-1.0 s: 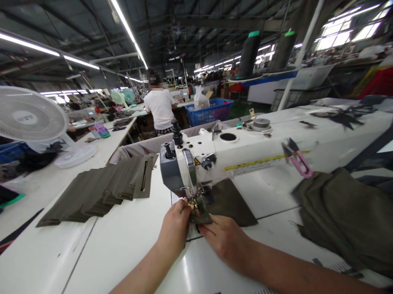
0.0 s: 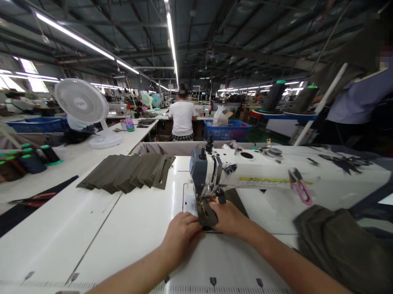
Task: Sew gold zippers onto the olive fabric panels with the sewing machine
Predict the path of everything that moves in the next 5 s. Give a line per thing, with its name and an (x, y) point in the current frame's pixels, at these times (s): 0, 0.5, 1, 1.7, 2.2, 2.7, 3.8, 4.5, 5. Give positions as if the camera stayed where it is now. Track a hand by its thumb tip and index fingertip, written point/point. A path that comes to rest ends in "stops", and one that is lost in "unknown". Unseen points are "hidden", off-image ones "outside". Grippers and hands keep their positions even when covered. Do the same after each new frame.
olive fabric panel with gold zipper: (215, 209) (223, 206) (221, 211) (222, 209) (221, 208) (221, 211) (225, 204) (225, 200) (225, 200)
left hand: (204, 232)/(205, 232) (208, 224)/(212, 228) (208, 225)/(207, 232) (209, 226)/(206, 232) (209, 227)/(206, 232) (211, 238)/(206, 240) (202, 221)/(207, 221) (199, 211)/(205, 210) (202, 214)/(205, 213)
right hand: (208, 215)/(207, 215) (208, 203)/(209, 205) (211, 201)/(210, 205) (215, 200)/(213, 201) (214, 201)/(214, 201) (216, 200)/(215, 200) (219, 221)/(210, 217) (211, 222)/(208, 216) (211, 222)/(209, 220)

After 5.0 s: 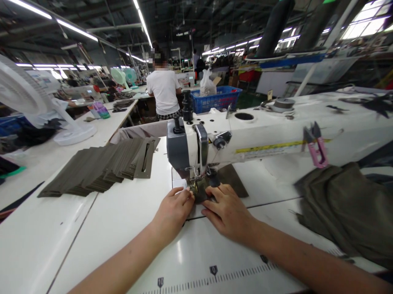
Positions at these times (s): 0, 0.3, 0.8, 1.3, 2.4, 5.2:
olive fabric panel with gold zipper: (217, 180) (219, 177) (219, 177) (219, 177) (232, 195) (235, 207)
left hand: (192, 203)/(196, 199) (192, 197)/(196, 194) (192, 194)/(195, 194) (193, 193)/(194, 194) (213, 214)/(216, 221) (213, 232)/(225, 220)
right hand: (204, 208)/(202, 206) (203, 204)/(201, 200) (201, 192)/(195, 188) (201, 190)/(196, 188) (221, 231)/(208, 239) unknown

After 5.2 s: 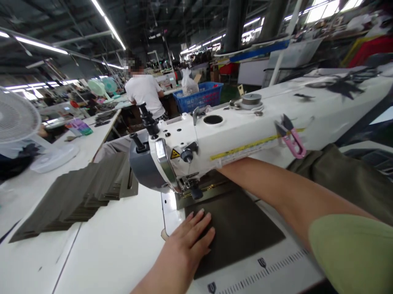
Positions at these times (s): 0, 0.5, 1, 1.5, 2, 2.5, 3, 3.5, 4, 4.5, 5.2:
olive fabric panel with gold zipper: (227, 214) (226, 211) (222, 212) (221, 205) (223, 202) (223, 202) (220, 199) (219, 198) (216, 217) (196, 254) (198, 276)
left hand: (207, 246)/(218, 231) (211, 246)/(218, 233) (179, 210)/(182, 206) (181, 209)/(184, 205) (184, 211)/(185, 207) (184, 208)/(184, 207) (182, 205)/(183, 206) (181, 202)/(181, 205) (178, 216)/(182, 216) (184, 233)/(193, 226) (191, 228)/(196, 222)

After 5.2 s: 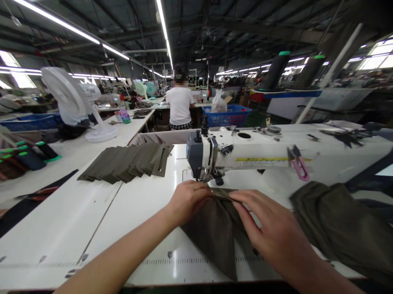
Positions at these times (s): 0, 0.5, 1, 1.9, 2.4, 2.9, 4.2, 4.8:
olive fabric panel with gold zipper: (215, 219) (227, 196) (226, 220) (228, 219) (227, 218) (229, 218) (229, 210) (226, 202)
left hand: (211, 197)/(215, 197) (205, 185)/(204, 187) (199, 227)/(210, 226) (198, 205)/(200, 204) (198, 204)/(206, 198) (199, 204)/(206, 200) (201, 215)/(209, 211) (200, 207)/(207, 204)
right hand: (243, 212)/(229, 207) (213, 222)/(219, 223) (222, 189)/(220, 183) (232, 182)/(234, 184) (210, 200)/(205, 189) (210, 200)/(205, 189) (218, 234)/(205, 223) (216, 223)/(205, 214)

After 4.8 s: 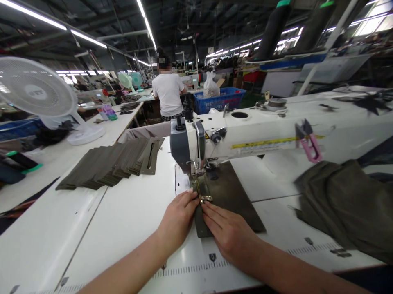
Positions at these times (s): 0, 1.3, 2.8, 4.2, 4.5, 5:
olive fabric panel with gold zipper: (223, 198) (215, 190) (219, 184) (215, 175) (215, 177) (216, 173)
left hand: (194, 207)/(202, 202) (190, 207)/(198, 189) (192, 199)/(201, 194) (191, 191)/(194, 190) (192, 196)/(197, 198) (192, 189)/(196, 191)
right hand: (213, 226)/(200, 215) (201, 178)/(202, 183) (208, 207)/(195, 192) (204, 193)/(197, 187) (207, 192)/(199, 188) (205, 186)/(198, 186)

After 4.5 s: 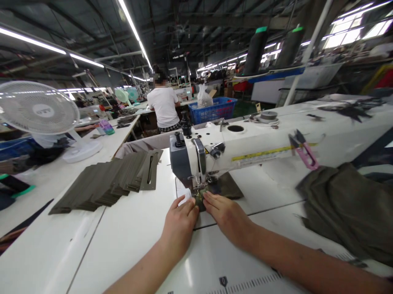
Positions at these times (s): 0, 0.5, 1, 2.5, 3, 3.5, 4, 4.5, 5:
olive fabric panel with gold zipper: (218, 189) (219, 185) (219, 186) (232, 217) (233, 213) (234, 212) (231, 209) (233, 206) (232, 205)
left hand: (196, 212)/(201, 213) (195, 203)/(200, 206) (195, 202)/(199, 204) (190, 210)/(194, 220) (249, 252)/(262, 234) (207, 219)/(212, 214) (196, 205)/(199, 205) (198, 204)/(199, 204) (196, 201)/(199, 202)
right hand: (211, 206)/(203, 202) (208, 199)/(201, 200) (207, 199)/(201, 201) unknown

